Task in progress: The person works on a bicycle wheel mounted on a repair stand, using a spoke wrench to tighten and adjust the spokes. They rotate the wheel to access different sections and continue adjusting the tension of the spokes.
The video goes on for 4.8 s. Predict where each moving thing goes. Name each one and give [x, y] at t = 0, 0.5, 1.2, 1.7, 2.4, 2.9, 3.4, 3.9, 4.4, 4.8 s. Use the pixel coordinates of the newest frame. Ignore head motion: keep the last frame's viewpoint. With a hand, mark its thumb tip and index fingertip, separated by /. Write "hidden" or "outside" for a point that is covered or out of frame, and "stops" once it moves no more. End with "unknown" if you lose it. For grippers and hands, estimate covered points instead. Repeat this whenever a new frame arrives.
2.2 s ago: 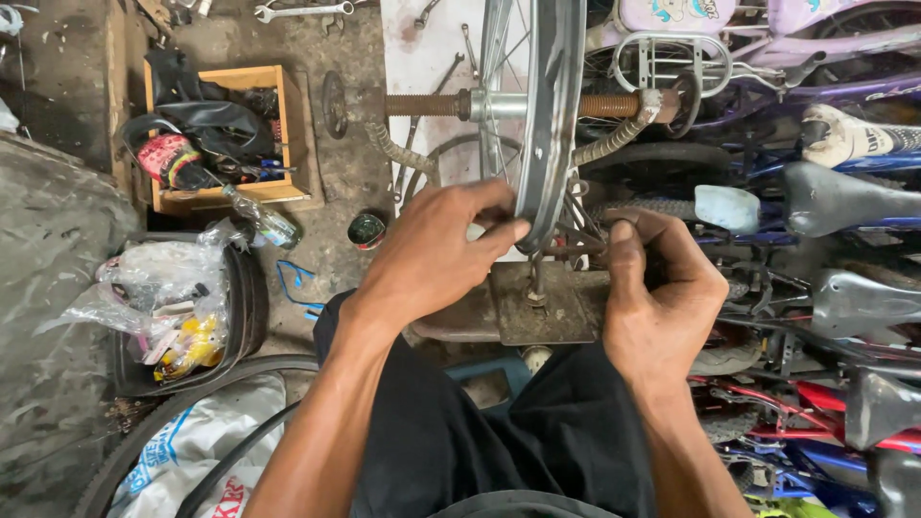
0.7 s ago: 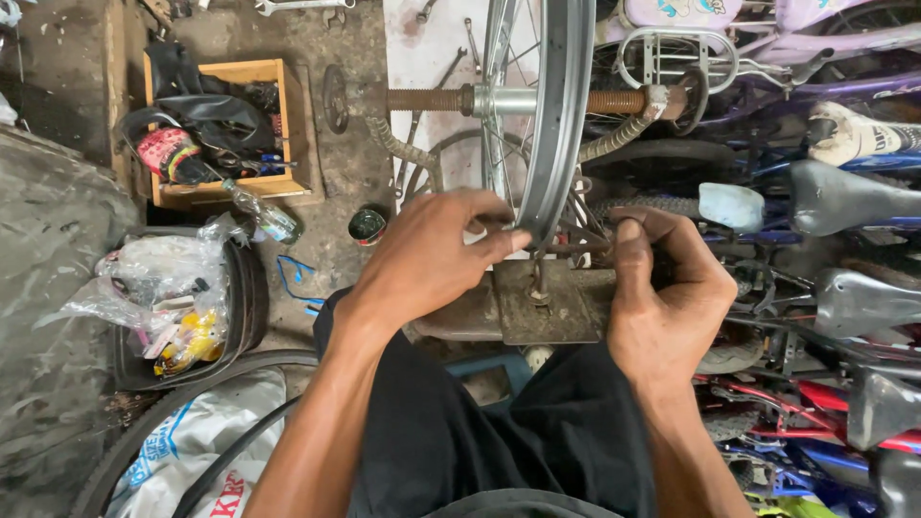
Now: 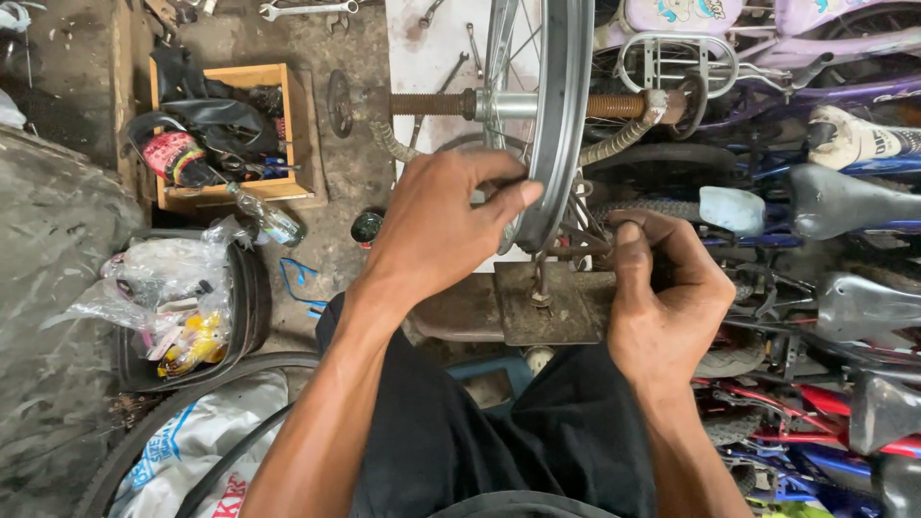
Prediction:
round metal spoke wrench: hidden hidden hidden hidden hidden hidden [667, 220] [598, 164] [590, 162] [588, 162]
left hand: [534, 200]/[525, 179] [546, 110]/[536, 120] outside/[530, 28] [498, 83]/[509, 76] [511, 225]/[527, 170] [532, 227]/[528, 176] [541, 206]/[532, 198] [539, 213]/[532, 185] [541, 202]/[535, 185] [524, 152]/[533, 182]
right hand: [628, 228]/[619, 221] [628, 228]/[618, 221] [629, 226]/[618, 221] [638, 234]/[626, 227] [639, 239]/[630, 234] [637, 239]/[629, 232] [624, 227]/[636, 187] [617, 133]/[588, 151] [621, 129]/[590, 134] [616, 133]/[588, 135]

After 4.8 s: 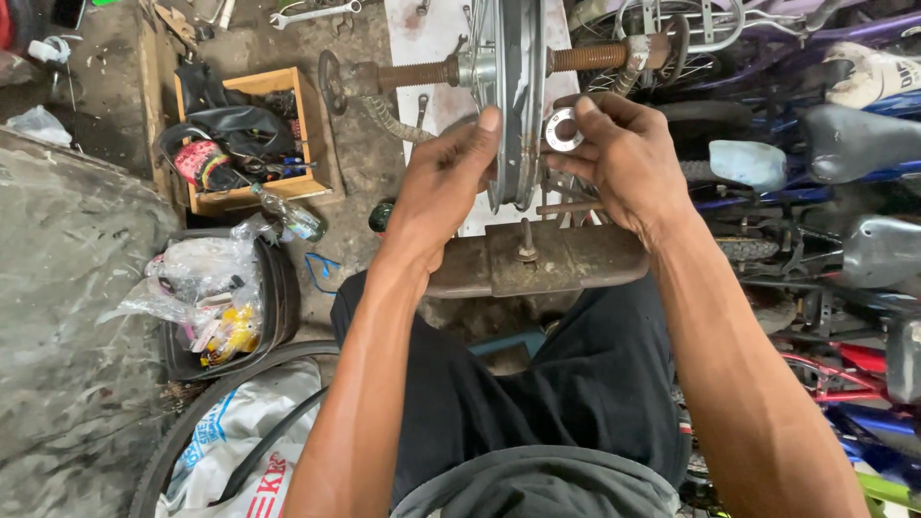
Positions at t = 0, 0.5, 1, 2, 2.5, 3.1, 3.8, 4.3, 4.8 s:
round metal spoke wrench: [563, 129] hidden hidden [498, 145] [502, 144] [493, 158] [498, 163] [500, 150] [500, 149]
left hand: [492, 120]/[511, 152] [503, 151]/[507, 169] [500, 165]/[498, 156] [476, 150]/[480, 138] [494, 156]/[497, 150] [499, 158]/[493, 152] [491, 169]/[483, 159] [505, 161]/[513, 180] [509, 152]/[524, 180]
right hand: [584, 98]/[562, 104] [549, 140]/[546, 120] [550, 149]/[539, 125] [543, 162]/[521, 141] [538, 162]/[519, 143] [534, 169]/[532, 169] [543, 170]/[531, 159] [543, 163]/[525, 128] [549, 167]/[539, 150]

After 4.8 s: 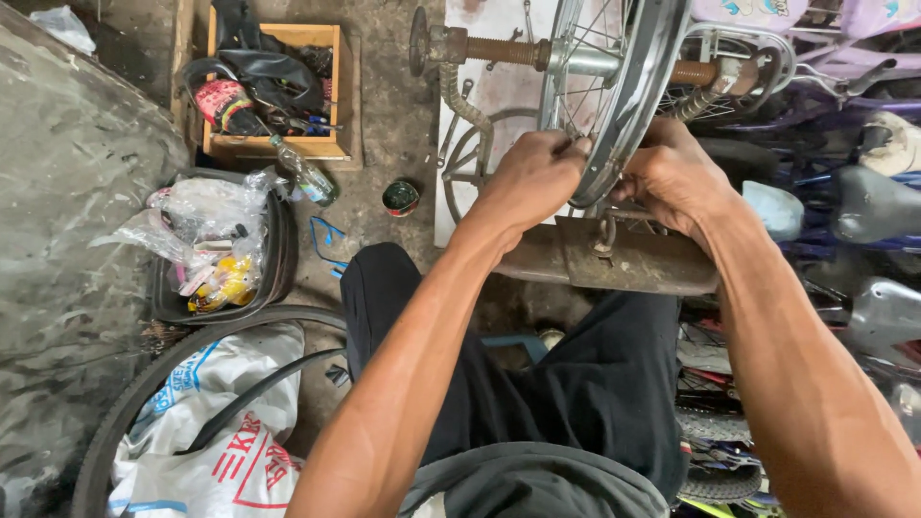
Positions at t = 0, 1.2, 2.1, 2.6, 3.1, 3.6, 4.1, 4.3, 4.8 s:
round metal spoke wrench: [577, 141] [584, 154] [564, 156] [571, 151] hidden hidden hidden hidden hidden
left hand: [588, 145]/[593, 177] [567, 195]/[584, 183] [572, 178]/[558, 146] [577, 177]/[567, 139] [569, 173]/[582, 149] [566, 177]/[580, 156] [570, 167]/[579, 157] [558, 175]/[578, 153] [563, 176]/[580, 163]
right hand: [615, 169]/[605, 151] [592, 137]/[597, 155] [576, 151]/[588, 165] [599, 147]/[595, 129] [756, 170]/[728, 203] [702, 252]/[703, 269] [721, 196]/[681, 240] [716, 187]/[680, 240] [711, 182]/[674, 227]

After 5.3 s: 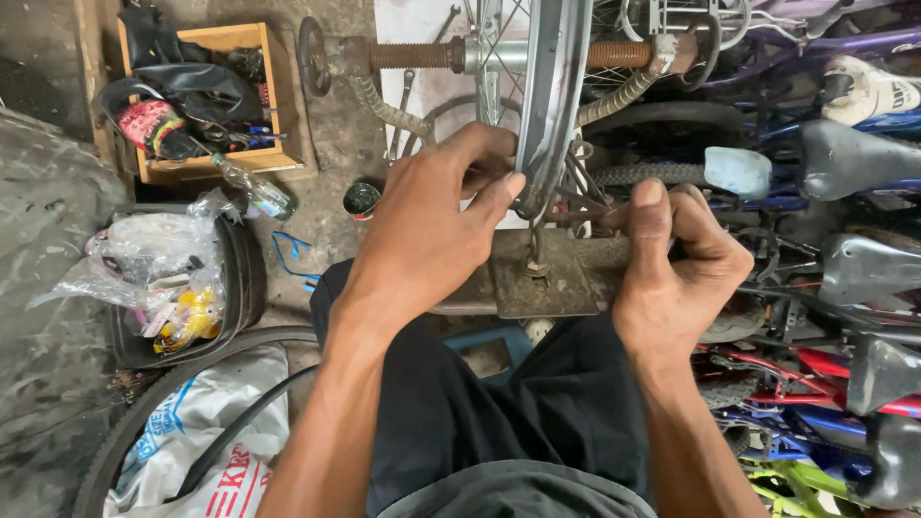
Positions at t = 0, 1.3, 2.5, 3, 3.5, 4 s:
left hand: [515, 179]/[511, 159] [519, 159]/[511, 157] [520, 198]/[513, 177] [523, 193]/[508, 175] [525, 198]/[508, 184] [523, 211]/[510, 189]
right hand: [648, 185]/[626, 239] [648, 187]/[622, 229] [647, 186]/[627, 234] [651, 184]/[623, 227] [646, 178]/[629, 236] [640, 177]/[615, 219]

